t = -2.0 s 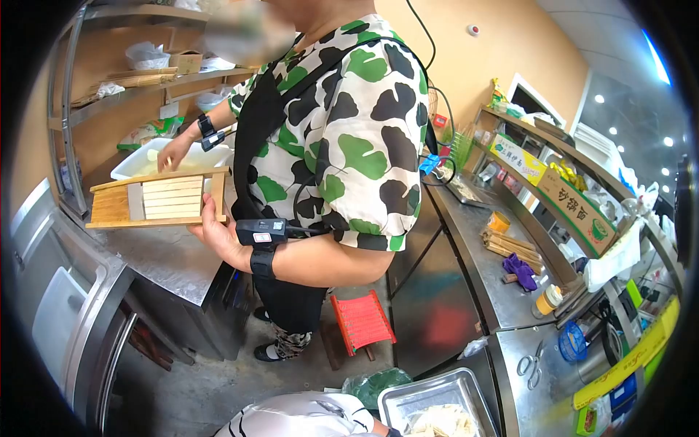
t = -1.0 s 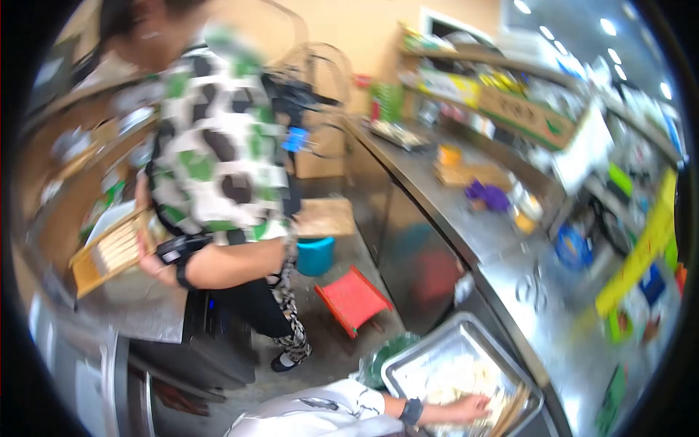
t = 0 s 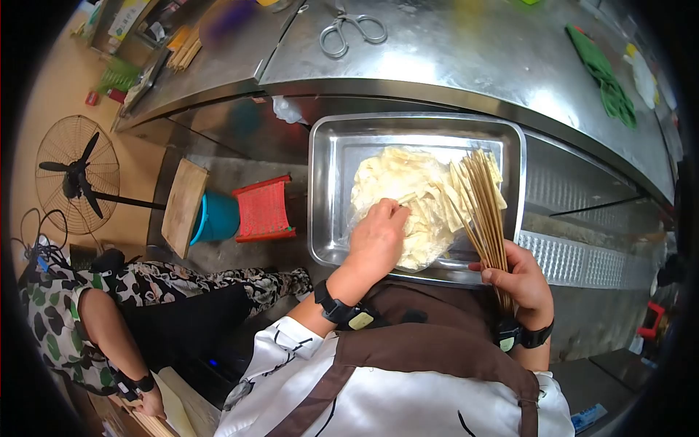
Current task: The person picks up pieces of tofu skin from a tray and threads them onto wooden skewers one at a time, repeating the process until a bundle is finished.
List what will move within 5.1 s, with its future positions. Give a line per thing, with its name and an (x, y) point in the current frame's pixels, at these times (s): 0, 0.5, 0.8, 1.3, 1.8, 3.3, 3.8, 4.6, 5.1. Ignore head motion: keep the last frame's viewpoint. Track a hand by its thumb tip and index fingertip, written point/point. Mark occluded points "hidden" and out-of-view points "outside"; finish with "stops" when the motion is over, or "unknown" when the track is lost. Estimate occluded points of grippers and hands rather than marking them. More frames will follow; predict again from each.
bundle of wooden skewers: (488, 227) (480, 216) (472, 208) (460, 206) (453, 207) hidden hidden (465, 206) (465, 206)
piece of tofu skin: hidden (406, 199) (401, 183) (376, 181) (374, 174) hidden hidden (404, 195) (413, 196)
left hand: (400, 231)/(407, 213) (395, 216)/(401, 196) (387, 188)/(389, 175) (366, 178)/(366, 155) (359, 164)/(365, 154) unknown
right hand: (485, 273)/(480, 254) (472, 265)/(477, 251) (463, 261)/(471, 249) (451, 262)/(456, 246) (448, 263)/(454, 251) unknown

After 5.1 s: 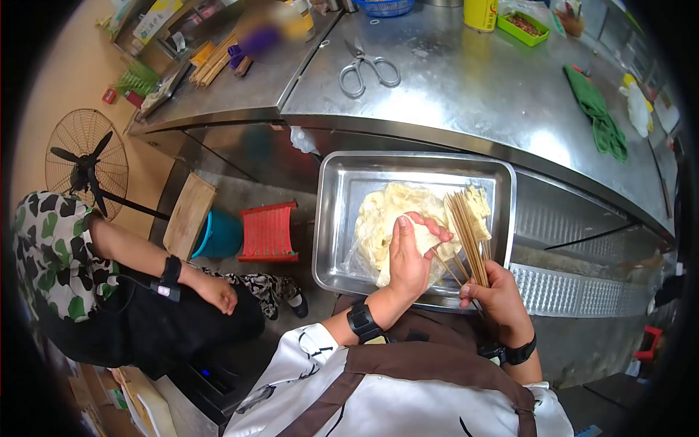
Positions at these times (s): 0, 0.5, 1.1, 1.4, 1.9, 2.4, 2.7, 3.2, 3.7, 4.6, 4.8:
piece of tofu skin: (426, 239) (429, 244) (438, 251) (441, 255) (442, 255) (446, 250) (444, 245) hidden hidden hidden hidden
piece of tofu skin: hidden hidden hidden hidden hidden hidden (392, 263) (408, 233) (401, 223) (412, 229) (416, 233)
left hand: (400, 217)/(423, 223) (407, 226)/(427, 230) (417, 232)/(435, 238) (421, 237)/(439, 242) (431, 237)/(447, 242) (389, 271)/(378, 261) (395, 272)/(386, 261) (396, 225)/(404, 216) (393, 219)/(392, 208) (410, 232)/(411, 216) (415, 235)/(416, 220)

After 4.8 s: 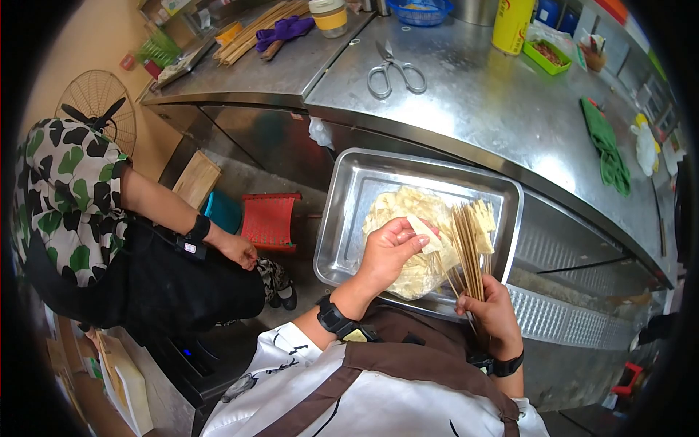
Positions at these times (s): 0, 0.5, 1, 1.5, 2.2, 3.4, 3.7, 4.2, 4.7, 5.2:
piece of tofu skin: (426, 236) (429, 244) (432, 250) (438, 256) (438, 254) (447, 260) (455, 252) (456, 250) hidden hidden
piece of tofu skin: hidden hidden hidden hidden hidden hidden hidden hidden (410, 250) (420, 227)
left hand: (425, 238)/(427, 223) (420, 230)/(429, 226) (425, 237)/(436, 237) (431, 244)/(440, 244) (425, 236)/(438, 237) (443, 254)/(447, 242) (450, 250)/(450, 233) (406, 274)/(405, 265) (411, 258)/(408, 253) (414, 223)/(419, 215)

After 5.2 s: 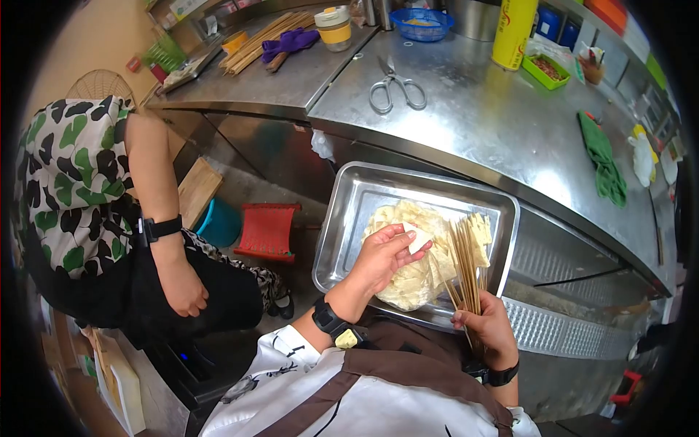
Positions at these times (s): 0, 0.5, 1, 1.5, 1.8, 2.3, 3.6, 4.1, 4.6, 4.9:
piece of tofu skin: (417, 238) (420, 240) (423, 240) (427, 246) (431, 254) (432, 258) (442, 276) (440, 268) hidden hidden
left hand: (411, 234)/(416, 227) (414, 235)/(418, 230) (417, 238)/(422, 229) (421, 244)/(426, 237) (425, 254)/(430, 246) (425, 247)/(431, 238) (440, 268)/(445, 266) (429, 261)/(432, 255) (394, 259)/(394, 256) (395, 270)/(400, 257)

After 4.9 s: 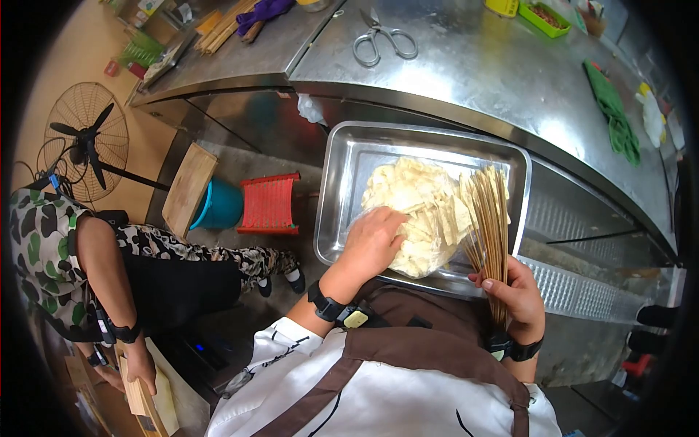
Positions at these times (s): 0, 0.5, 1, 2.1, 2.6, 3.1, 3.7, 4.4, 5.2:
bundle of wooden skewers: (491, 238) (489, 236) (484, 239) hidden hidden (481, 232) (479, 240) (468, 243) (470, 234)
piece of tofu skin: hidden hidden (406, 203) hidden hidden (419, 198) (411, 206) (405, 209) (419, 213)
left hand: (400, 238)/(405, 223) (408, 216)/(409, 193) (406, 210)/(407, 198) unknown

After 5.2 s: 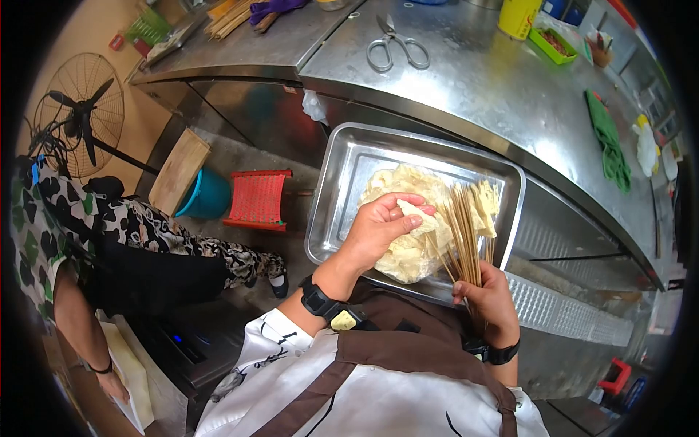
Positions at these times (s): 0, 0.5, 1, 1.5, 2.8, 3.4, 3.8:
piece of tofu skin: (419, 219) (424, 222) (431, 229) (436, 233) (439, 237) (443, 244) (445, 249)
left hand: (419, 219)/(423, 199) (418, 209)/(427, 201) (426, 216)/(434, 218) (431, 223)/(441, 222) (427, 218)/(441, 228) (433, 227)/(445, 236) (436, 234)/(448, 243)

